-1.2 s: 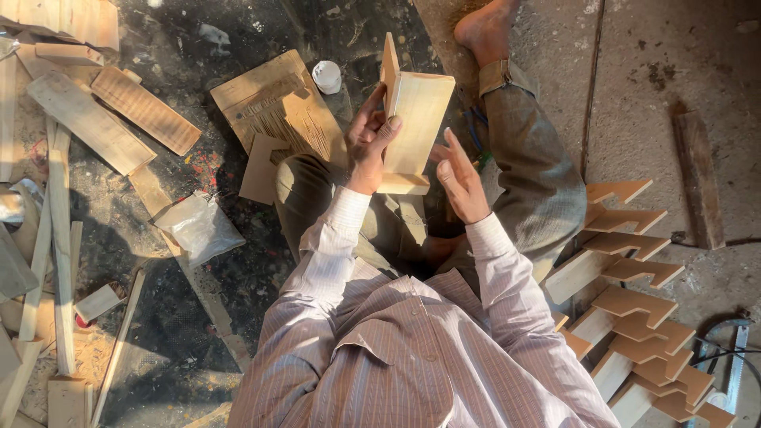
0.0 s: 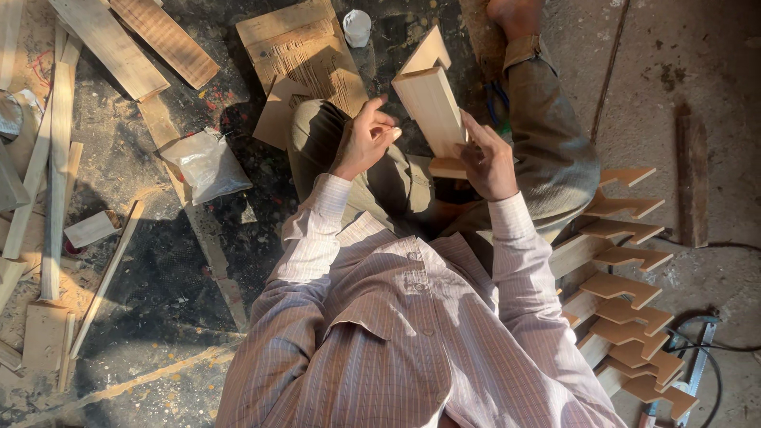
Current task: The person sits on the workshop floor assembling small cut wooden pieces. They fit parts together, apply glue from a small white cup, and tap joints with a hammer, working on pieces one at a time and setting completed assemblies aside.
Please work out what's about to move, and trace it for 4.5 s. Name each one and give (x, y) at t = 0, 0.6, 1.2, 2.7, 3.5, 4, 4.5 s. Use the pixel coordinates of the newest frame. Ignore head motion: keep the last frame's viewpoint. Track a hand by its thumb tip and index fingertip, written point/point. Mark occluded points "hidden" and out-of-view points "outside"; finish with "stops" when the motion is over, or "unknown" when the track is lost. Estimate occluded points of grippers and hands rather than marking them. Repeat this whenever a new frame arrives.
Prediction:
light wooden assembly with notched brown panel: (432, 107) (428, 65) (434, 68) stops
small white glue cup: (357, 27) (357, 27) (357, 27) (410, 152) (415, 165) (364, 133) (363, 136)
left hand: (396, 132)/(385, 97) (390, 108)/(374, 76) (394, 106)/(379, 70) (420, 181)/(412, 130) (428, 207)/(416, 158) (380, 145)/(358, 107) (373, 125)/(352, 92)
right hand: (461, 151)/(460, 113) (456, 65)/(438, 50) (400, 38)/outside (419, 193)/(425, 152) (426, 226)/(451, 195) (449, 144)/(458, 103) (398, 107)/(416, 54)

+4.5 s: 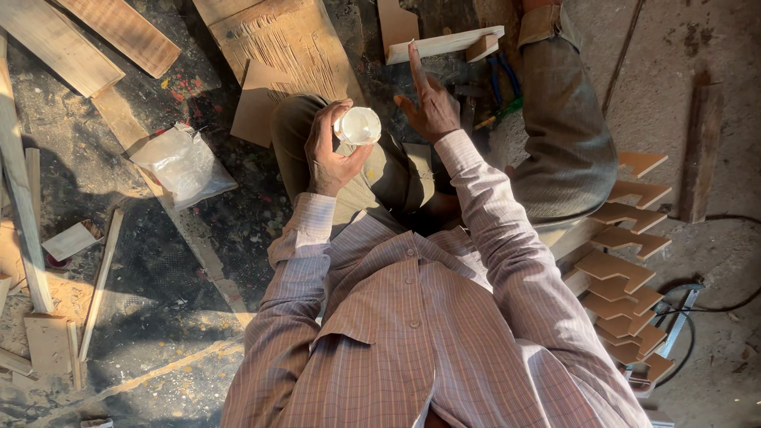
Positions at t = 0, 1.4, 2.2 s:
right hand: (395, 100)/(415, 44) (371, 105)/(388, 40) (431, 86)/(417, 43)

